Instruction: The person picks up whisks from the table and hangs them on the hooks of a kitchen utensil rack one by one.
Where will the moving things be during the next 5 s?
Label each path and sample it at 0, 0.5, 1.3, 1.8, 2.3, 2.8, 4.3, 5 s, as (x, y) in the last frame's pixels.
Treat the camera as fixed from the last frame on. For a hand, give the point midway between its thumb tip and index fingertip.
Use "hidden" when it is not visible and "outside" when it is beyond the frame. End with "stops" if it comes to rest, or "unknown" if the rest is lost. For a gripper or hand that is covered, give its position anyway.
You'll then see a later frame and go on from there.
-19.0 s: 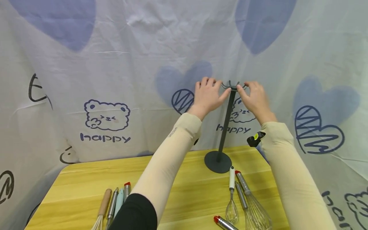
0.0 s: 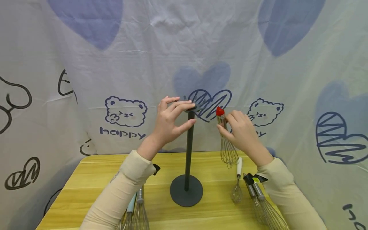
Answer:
steel whisk with red cap: (225, 137) (221, 133) (219, 127) (217, 127) (218, 127) (217, 128) (199, 137) (199, 140)
right hand: (218, 125) (215, 120) (211, 115) (210, 114) (210, 115) (208, 116) (196, 126) (196, 128)

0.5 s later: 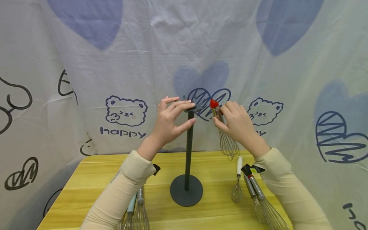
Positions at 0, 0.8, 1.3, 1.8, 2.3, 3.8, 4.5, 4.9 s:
steel whisk with red cap: (223, 129) (220, 124) (219, 124) (219, 123) (218, 125) (201, 133) (201, 136) (198, 134)
right hand: (215, 117) (212, 112) (210, 112) (210, 112) (209, 114) (197, 123) (197, 126) (198, 128)

